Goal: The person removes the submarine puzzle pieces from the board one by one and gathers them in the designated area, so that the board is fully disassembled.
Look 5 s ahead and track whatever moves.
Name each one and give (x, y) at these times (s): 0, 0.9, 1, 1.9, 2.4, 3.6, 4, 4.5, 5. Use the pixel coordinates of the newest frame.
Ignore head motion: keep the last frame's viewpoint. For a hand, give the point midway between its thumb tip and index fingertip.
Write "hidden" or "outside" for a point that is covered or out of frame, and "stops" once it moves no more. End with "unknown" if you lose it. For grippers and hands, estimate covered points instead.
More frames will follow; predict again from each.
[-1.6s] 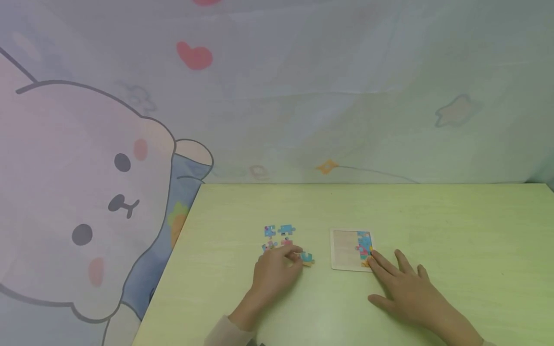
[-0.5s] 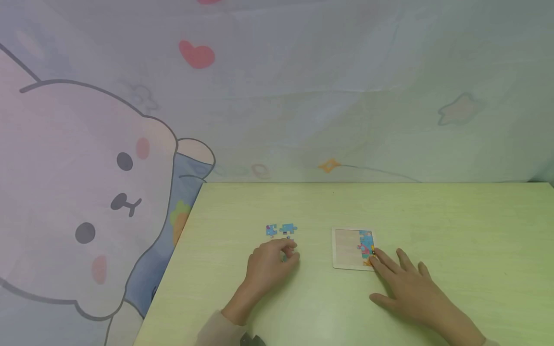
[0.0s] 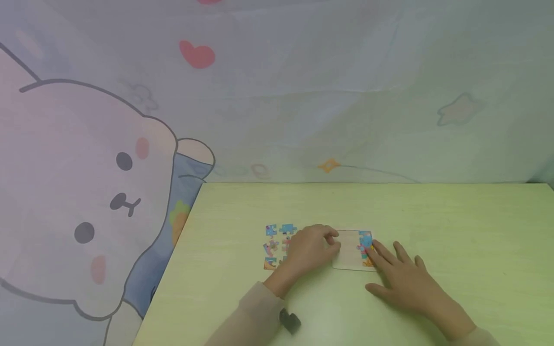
light blue corner puzzle piece: (365, 236) (365, 236) (365, 236) (366, 235) (355, 239) (301, 231) stops
left hand: (332, 237) (356, 237) (355, 237) (355, 235) (345, 231) (293, 225) (316, 233) (350, 242) (357, 244)

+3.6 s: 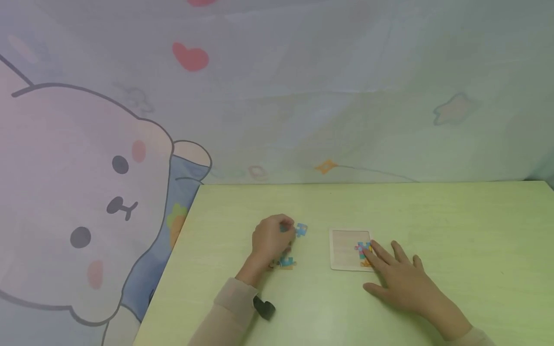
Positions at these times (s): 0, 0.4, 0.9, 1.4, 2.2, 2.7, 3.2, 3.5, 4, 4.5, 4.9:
blue and pink edge puzzle piece: (364, 247) (364, 247) (364, 247) (364, 247) (366, 249) (365, 248) (339, 245) (317, 244) (303, 244) stops
left hand: (292, 224) (315, 231) (348, 239) (355, 241) (356, 241) (353, 238) (330, 237) (310, 237) (296, 238) (299, 234) (318, 238)
right hand: (356, 260) (356, 260) (359, 267) (360, 275) stops

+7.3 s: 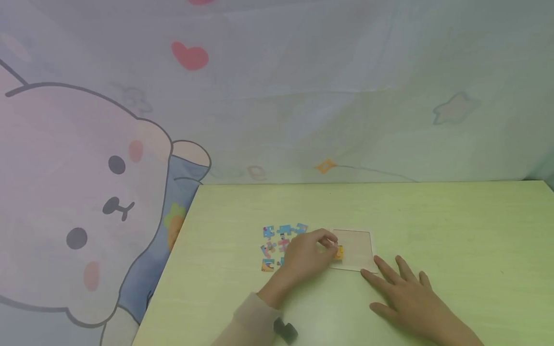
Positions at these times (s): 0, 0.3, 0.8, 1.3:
orange and blue corner puzzle piece: (338, 253) (313, 255) (305, 263) (305, 263)
left hand: (330, 240) (308, 243) (301, 249) (298, 247)

